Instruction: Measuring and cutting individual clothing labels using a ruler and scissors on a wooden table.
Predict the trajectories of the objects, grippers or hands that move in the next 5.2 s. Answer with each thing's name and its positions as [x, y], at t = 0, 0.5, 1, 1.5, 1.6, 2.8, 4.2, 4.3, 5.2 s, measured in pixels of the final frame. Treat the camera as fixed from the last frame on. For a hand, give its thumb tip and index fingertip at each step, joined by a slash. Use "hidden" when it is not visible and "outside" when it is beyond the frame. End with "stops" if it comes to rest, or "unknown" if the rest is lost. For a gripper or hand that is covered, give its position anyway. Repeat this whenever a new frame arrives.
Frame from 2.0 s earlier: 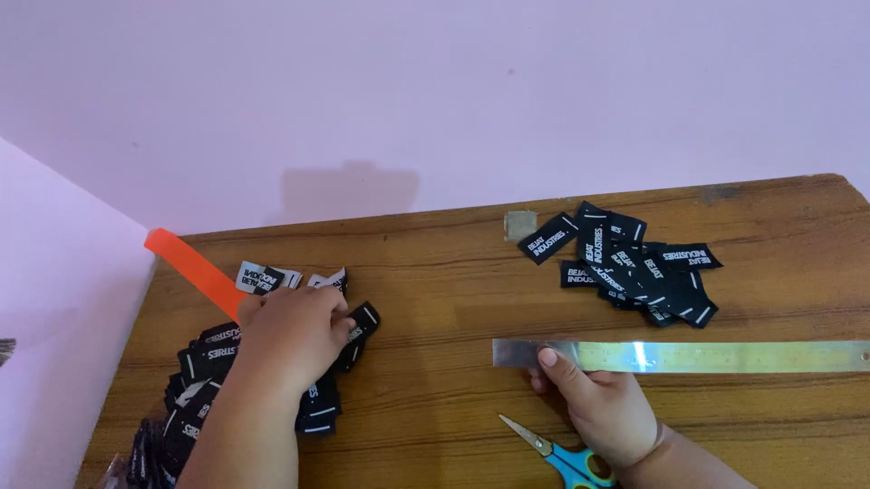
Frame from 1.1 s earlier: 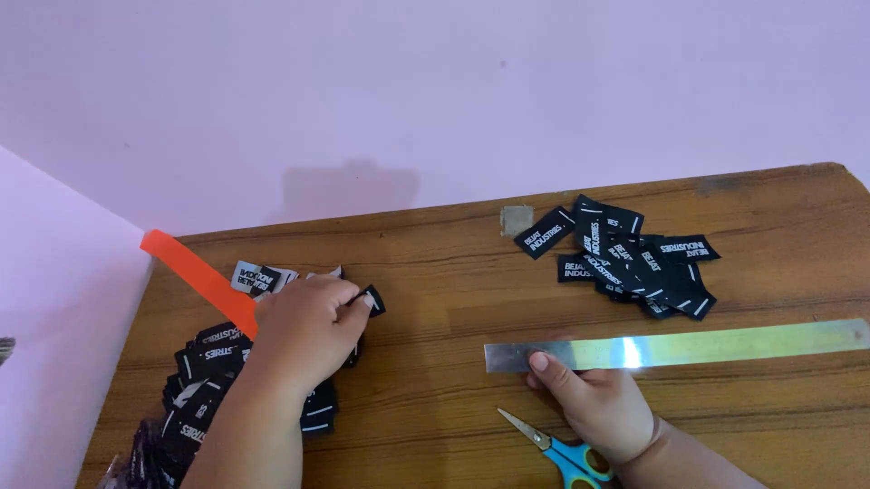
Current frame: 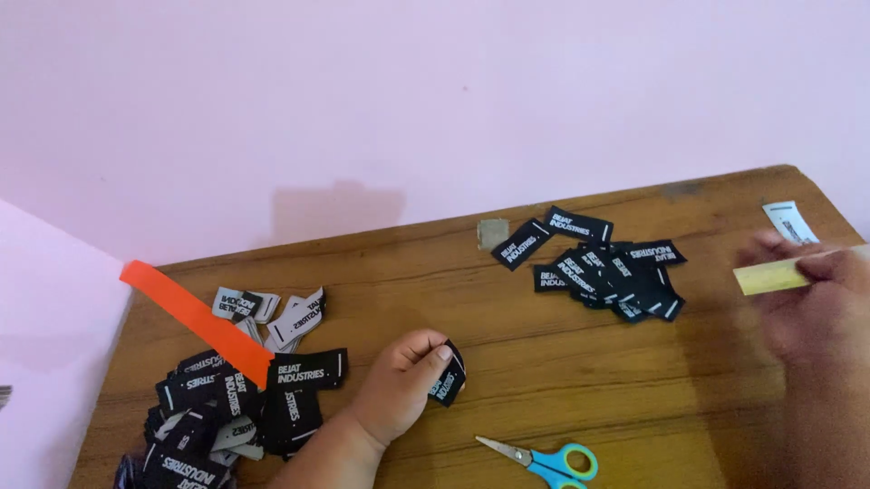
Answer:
steel ruler: [816, 269] [691, 301] [720, 274] [670, 292] [637, 307] [611, 320] [664, 372] [675, 360] [633, 338]
black clothing label: [447, 376] [446, 369] [479, 398] [479, 407] [480, 405] [474, 402] [500, 405] [500, 402] [471, 403]
black label with white back: [790, 225] [790, 225] [790, 225] [754, 250] [715, 250] [632, 220] [573, 208] stops
left hand: [449, 348]/[454, 365] [449, 342]/[450, 356] [478, 379]/[479, 388] [481, 387]/[479, 397] [482, 384]/[478, 395] [477, 381]/[473, 391] [491, 391]/[500, 387] [488, 386]/[496, 376] [462, 377]/[460, 370]
right hand: [803, 267]/[805, 260] [629, 312]/[622, 311] [646, 293]/[640, 295] [608, 310]/[592, 320] [583, 333]/[576, 353] [568, 359]/[562, 370] [526, 384]/[507, 379] [515, 375]/[504, 380] [488, 374]/[475, 362]

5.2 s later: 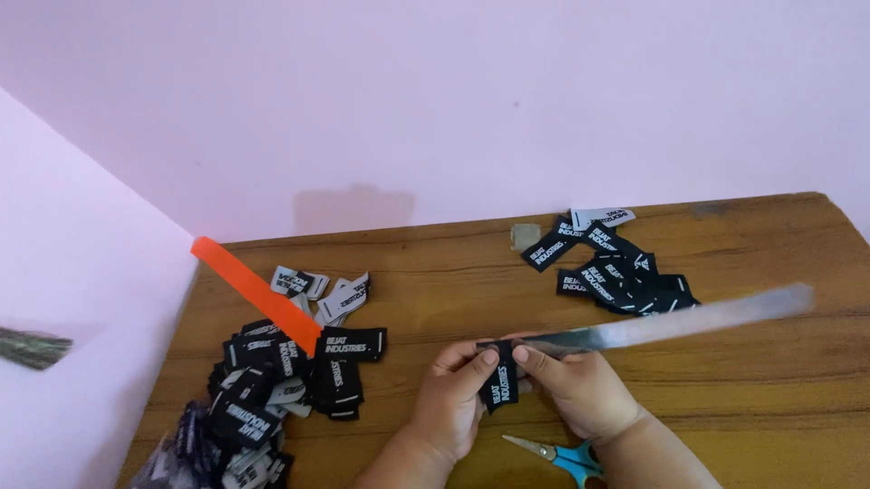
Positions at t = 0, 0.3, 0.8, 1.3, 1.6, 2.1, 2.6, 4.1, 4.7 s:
steel ruler: [650, 327] [638, 328] [648, 343] [632, 344] [619, 345] [612, 340] [615, 344] [630, 336] [623, 335]

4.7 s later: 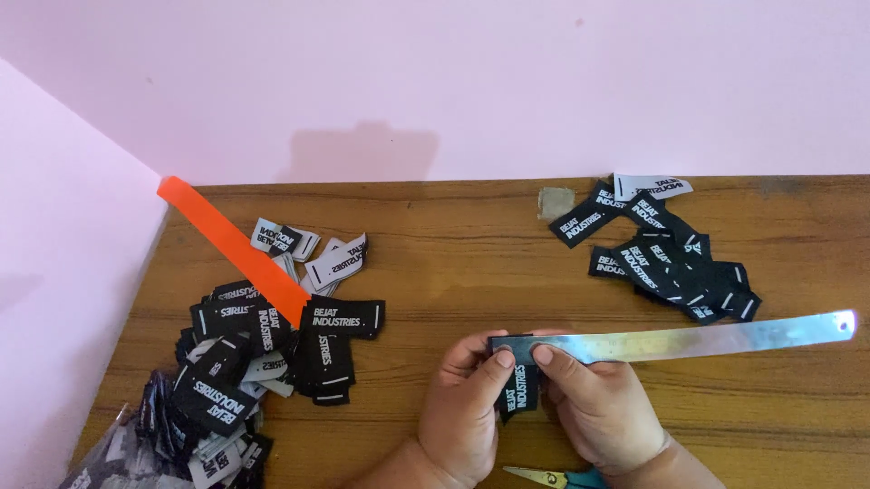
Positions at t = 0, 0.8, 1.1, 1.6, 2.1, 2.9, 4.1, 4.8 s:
steel ruler: [674, 342] [692, 323] [633, 335] [672, 329] [659, 329] [682, 347] [689, 353] [689, 362]
black clothing label: [518, 378] [510, 397] [515, 405] [525, 393] [522, 393] [529, 380] stops
left hand: [506, 357]/[501, 339] [505, 348]/[500, 353] [514, 358]/[511, 362] [506, 356]/[506, 356] [505, 355]/[502, 356] [512, 358]/[507, 346] stops
right hand: [542, 349]/[532, 336] [527, 375]/[518, 347] [534, 365]/[524, 350] [545, 348]/[542, 357] [549, 343]/[549, 350] [550, 348]/[544, 340] [552, 350]/[547, 350] [549, 359]/[539, 344]

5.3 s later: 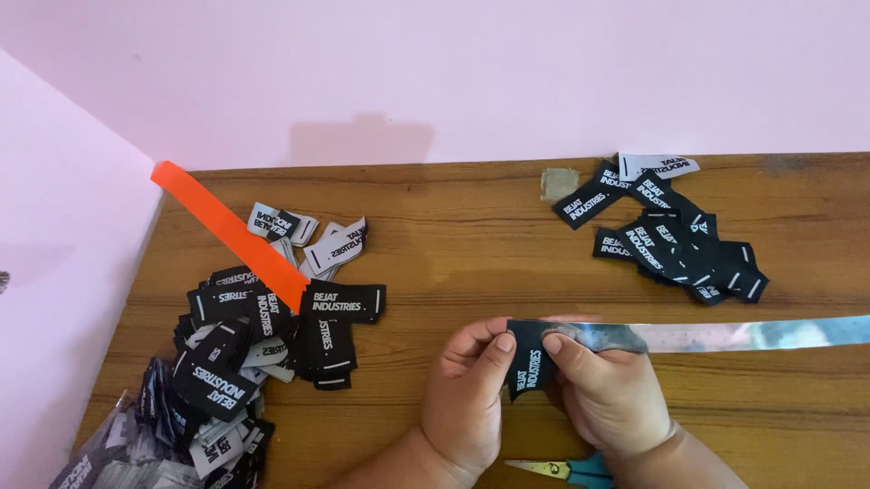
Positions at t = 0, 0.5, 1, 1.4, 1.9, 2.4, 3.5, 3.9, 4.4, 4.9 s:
steel ruler: [696, 336] [695, 331] [697, 339] [697, 335] [695, 333] [693, 338] [683, 331] [685, 339] [678, 328] [679, 328]
black clothing label: [529, 360] [529, 359] [530, 364] [531, 366] [540, 374] [520, 345] [514, 332] [519, 328] stops
left hand: [506, 339]/[510, 326] [507, 339]/[509, 326] [507, 341]/[507, 327] [508, 342]/[507, 331] [520, 347]/[525, 336] [502, 347]/[471, 335] [488, 324]/[475, 311] [485, 318]/[475, 308] [483, 319]/[476, 310] [487, 320]/[483, 303]
right hand: [549, 337]/[538, 329] [551, 337]/[546, 320] [552, 339]/[541, 332] [555, 338]/[551, 326] [546, 344]/[541, 321] [540, 337]/[543, 298] [548, 323]/[545, 321] [561, 324]/[561, 308] [563, 317]/[563, 311] [567, 314]/[565, 314]

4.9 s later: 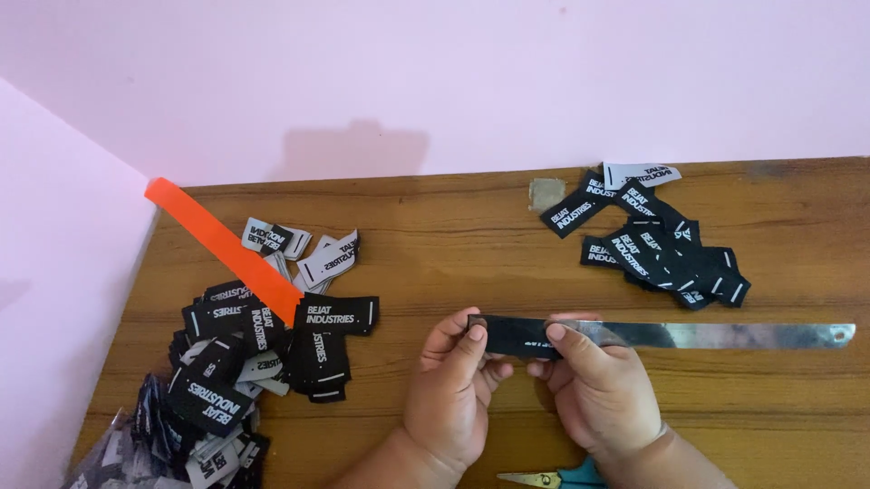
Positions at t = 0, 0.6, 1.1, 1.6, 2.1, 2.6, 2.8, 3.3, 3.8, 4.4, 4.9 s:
right hand: [556, 323]/[555, 323] [555, 322]/[562, 320] [550, 334]/[557, 324] [553, 333]/[562, 322] [552, 330]/[556, 321] [552, 332]/[554, 324] [553, 331]/[555, 326] [551, 336]/[555, 327] [544, 336]/[547, 327] [543, 339]/[550, 322] [551, 332]/[555, 321]

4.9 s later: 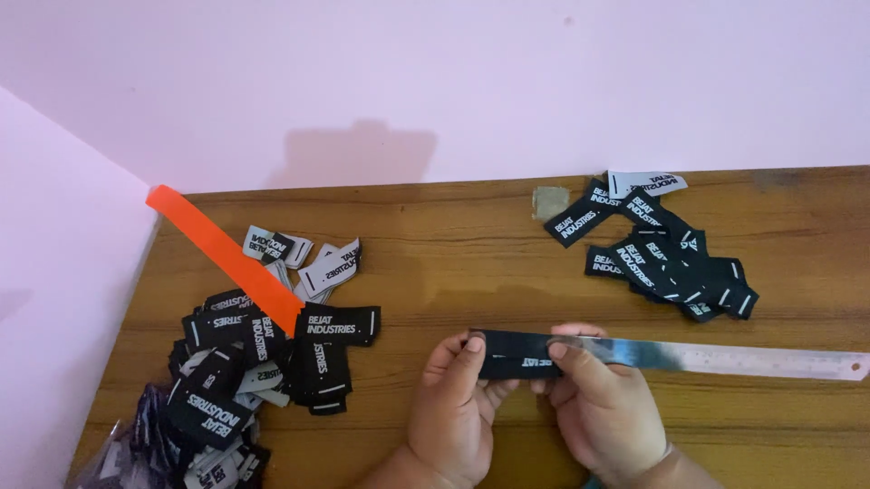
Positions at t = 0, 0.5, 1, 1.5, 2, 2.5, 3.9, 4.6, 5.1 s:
steel ruler: [669, 356] [677, 340] [692, 360] [676, 362] [673, 363] [696, 368] [690, 375] stops
black clothing label: [517, 361] [524, 374] [490, 377] [510, 374] [510, 392] [519, 382] [522, 391] [522, 389] [532, 367]
left hand: [473, 342]/[474, 342] [524, 358]/[520, 341] [488, 342]/[486, 322] [484, 352]/[517, 339] [501, 367]/[517, 343] [513, 375]/[519, 346] [496, 365]/[514, 350] [495, 363]/[513, 348] [506, 359]/[482, 359]
right hand: [557, 345]/[560, 334] [570, 340]/[569, 317] [565, 339]/[574, 330] [550, 349]/[533, 353] [561, 358]/[552, 352] [557, 358]/[544, 354] [557, 367]/[546, 367] [558, 371]/[545, 356] [553, 357]/[546, 322]

